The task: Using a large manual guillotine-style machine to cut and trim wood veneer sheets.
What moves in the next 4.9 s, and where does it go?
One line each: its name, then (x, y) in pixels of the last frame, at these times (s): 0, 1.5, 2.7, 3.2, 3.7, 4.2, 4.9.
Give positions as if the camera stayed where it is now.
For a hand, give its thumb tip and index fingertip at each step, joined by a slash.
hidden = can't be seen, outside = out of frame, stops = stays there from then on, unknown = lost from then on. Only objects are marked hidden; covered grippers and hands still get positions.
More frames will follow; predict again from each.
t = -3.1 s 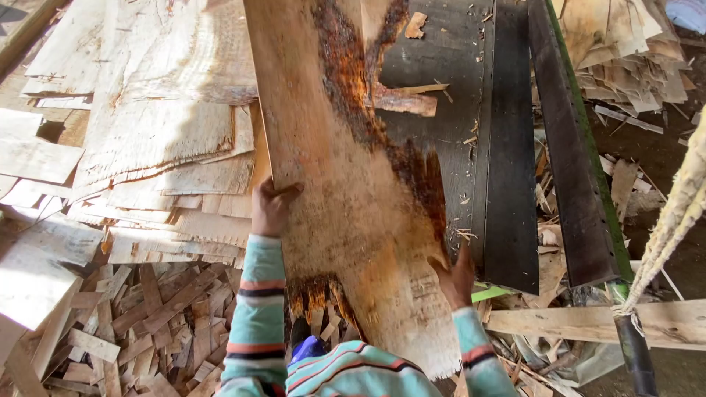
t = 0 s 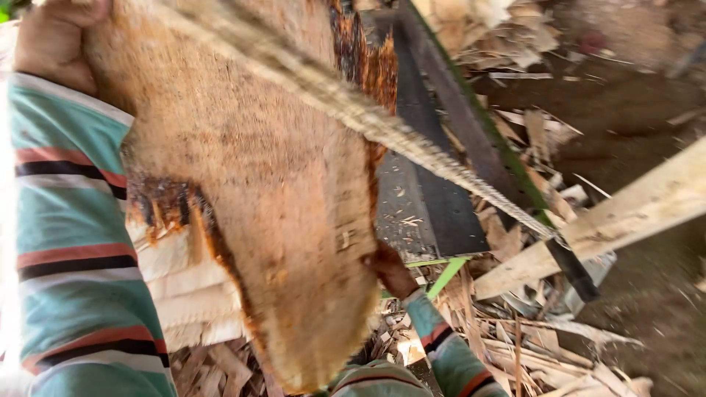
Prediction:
wood veneer sheet with dark bark patch: (259, 154) (418, 182) (402, 178) (399, 176) (402, 167) (398, 157) (400, 159)
green guillotine blade lever with black handle: (474, 127) (474, 127) (474, 127) (470, 122) (482, 112) (483, 110) (476, 116)
right hand: (367, 257)/(360, 237) (502, 263)/(487, 253) (495, 261)/(499, 240) (552, 228)/(524, 234) (549, 239)/(542, 224) (552, 236)/(546, 218) (541, 238)/(537, 228)

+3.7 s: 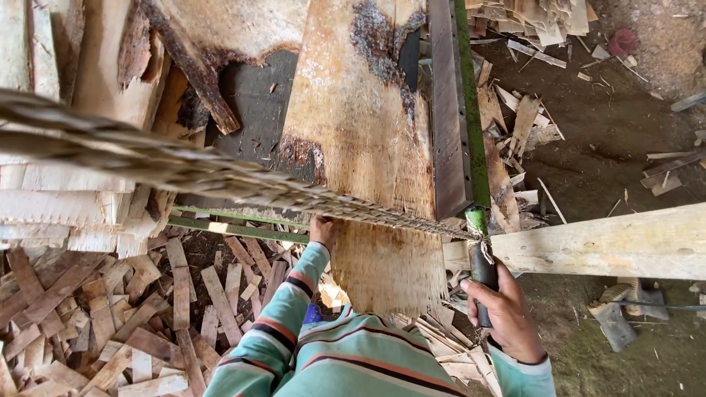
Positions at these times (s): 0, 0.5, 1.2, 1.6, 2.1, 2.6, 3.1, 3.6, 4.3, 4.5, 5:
wood veneer sheet with dark bark patch: (366, 143) (364, 132) (366, 134) (360, 125) (365, 111) (366, 105) (360, 95) (353, 114) (363, 119) (362, 120) (364, 127)
green guillotine blade lever with black handle: (458, 110) (459, 107) (450, 109) (433, 117) (440, 121) (447, 119) (450, 121) (448, 117) (458, 117) stops
left hand: (345, 220)/(341, 212) (344, 201)/(340, 193) (347, 201)/(340, 191) (347, 197)/(342, 191) (349, 167)/(344, 156) (351, 162)/(346, 152) (345, 167)/(339, 158) (339, 187)/(335, 182) (339, 195)/(334, 191) stops
right hand: (466, 283)/(470, 262) (469, 281)/(476, 257) (460, 277)/(466, 262) (430, 281)/(442, 268) (441, 290)/(453, 271) (439, 296)/(453, 282) (434, 288)/(448, 281) (464, 267)/(441, 266) (392, 265)/(395, 259) (395, 266)/(402, 252) (405, 268)/(406, 253)

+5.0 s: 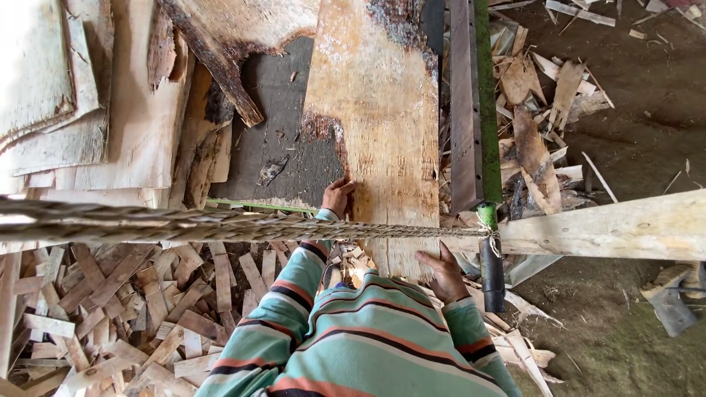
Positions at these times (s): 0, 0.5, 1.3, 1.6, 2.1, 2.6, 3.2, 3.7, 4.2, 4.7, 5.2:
wood veneer sheet with dark bark patch: (377, 110) (373, 114) (373, 100) (376, 99) (374, 110) (375, 109) (372, 95) (353, 104) (354, 121) (365, 111) (381, 119)
left hand: (353, 181)/(352, 176) (349, 183)/(336, 171) (369, 182)/(347, 160) (345, 170)/(339, 164) (348, 173)/(343, 167) (362, 170)/(343, 161) (370, 165)/(394, 171) (300, 189)/(315, 185) (314, 227)/(311, 218) (337, 213)/(328, 193) (381, 202)/(375, 176)
right hand: (421, 253)/(424, 238) (415, 249)/(429, 237) (410, 252)/(426, 234) (415, 265)/(420, 243) (409, 259)/(419, 237) (402, 254)/(409, 241) (360, 266)/(362, 242) (366, 262)/(390, 267) (390, 224)/(389, 218) (379, 202)/(390, 183) (402, 173)/(402, 145)

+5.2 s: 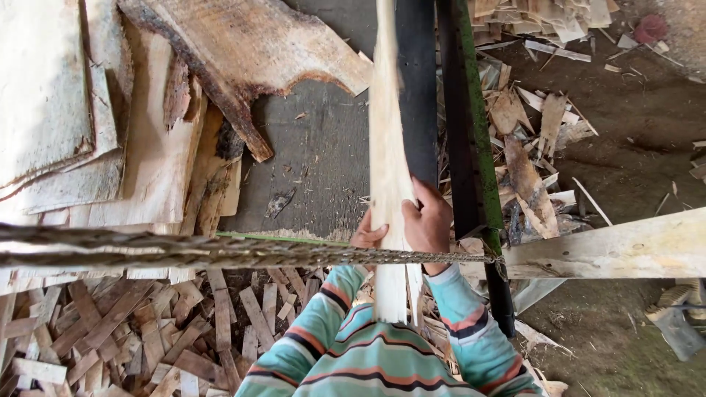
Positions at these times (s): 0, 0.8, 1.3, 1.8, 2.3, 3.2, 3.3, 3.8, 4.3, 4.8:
wood veneer sheet with dark bark patch: (387, 149) (378, 154) (399, 148) (374, 150) (373, 158) (383, 156) (384, 154) (385, 151) (391, 146) (394, 145)
green guillotine blade lever with black handle: (469, 127) (469, 127) (469, 127) (469, 127) (461, 140) (453, 131) (452, 135) (448, 135) (458, 140) (464, 144)
left hand: (386, 228)/(379, 202) (338, 257)/(331, 218) (353, 274)/(342, 234) (320, 260)/(316, 229) (331, 256)/(327, 228) (348, 261)/(345, 235) (350, 258)/(348, 232) (356, 242)/(351, 213) (362, 233)/(356, 206) (362, 224)/(358, 199)
right hand: (410, 204)/(410, 177) (386, 245)/(394, 230) (370, 258)/(369, 235) (383, 250)/(386, 232) (490, 282)/(473, 281) (467, 291)/(472, 270) (466, 292)/(471, 269) (468, 290)/(473, 270) (467, 292)/(474, 275) (473, 293)/(480, 280)

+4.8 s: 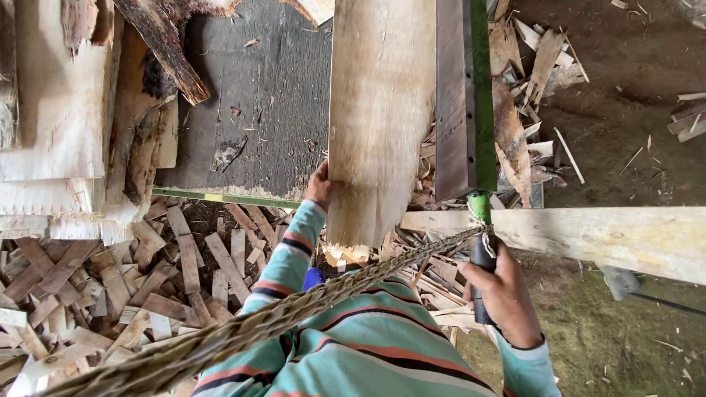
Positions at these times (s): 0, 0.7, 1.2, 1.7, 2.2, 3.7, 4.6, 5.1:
wood veneer sheet with dark bark patch: (382, 94) (380, 84) (377, 87) (374, 71) (387, 97) (389, 82) (379, 105) (375, 104)
green guillotine blade lever with black handle: (464, 94) (449, 97) (447, 104) (466, 79) (486, 79) (486, 79) (486, 79) (471, 74)
left hand: (344, 184)/(340, 155) (350, 156)/(346, 129) (352, 155)/(345, 129) (331, 181)/(330, 159) (361, 194)/(333, 162) (337, 187)/(347, 176) (349, 211)/(337, 171) (340, 191)/(334, 172)
right hand: (459, 264)/(468, 250) (442, 252)/(453, 244) (433, 249)/(445, 240) (453, 256)/(450, 257) (389, 229)/(394, 227) (354, 263)/(343, 237) (472, 268)/(487, 251) (447, 271)/(452, 258)

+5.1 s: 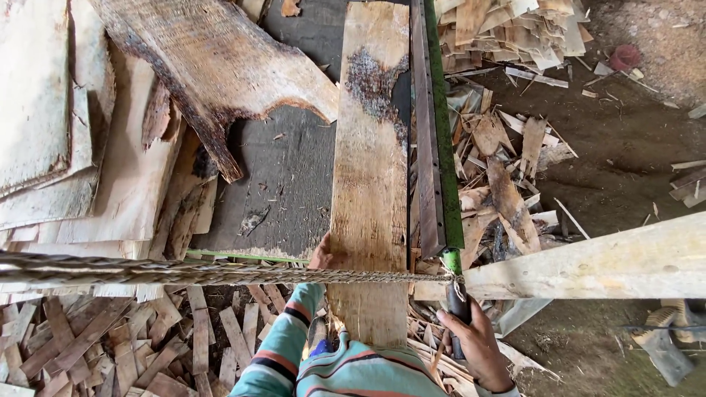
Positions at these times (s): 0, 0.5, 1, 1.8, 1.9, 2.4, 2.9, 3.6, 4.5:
wood veneer sheet with dark bark patch: (371, 171) (371, 171) (381, 169) (373, 178) (372, 177) (378, 170) (384, 162) (388, 151) (366, 159)
green guillotine blade lever with black handle: (435, 143) (428, 137) (429, 137) (425, 141) (425, 141) (424, 138) (424, 146) (424, 168) (435, 150)
left hand: (343, 247)/(338, 231) (344, 251)/(337, 231) (348, 244)/(350, 232) (343, 259)/(341, 244) (346, 260)/(343, 245) (355, 242)/(353, 224) (361, 228)/(357, 213) (366, 188)/(367, 180) (349, 210)/(357, 209)
right hand: (441, 313)/(447, 301) (447, 304)/(450, 281) (443, 303)/(449, 279) (452, 296)/(454, 280) (453, 295)/(456, 279) (450, 297)/(454, 279) (434, 301)/(441, 284) (417, 319)/(429, 303) (381, 298)/(383, 291)

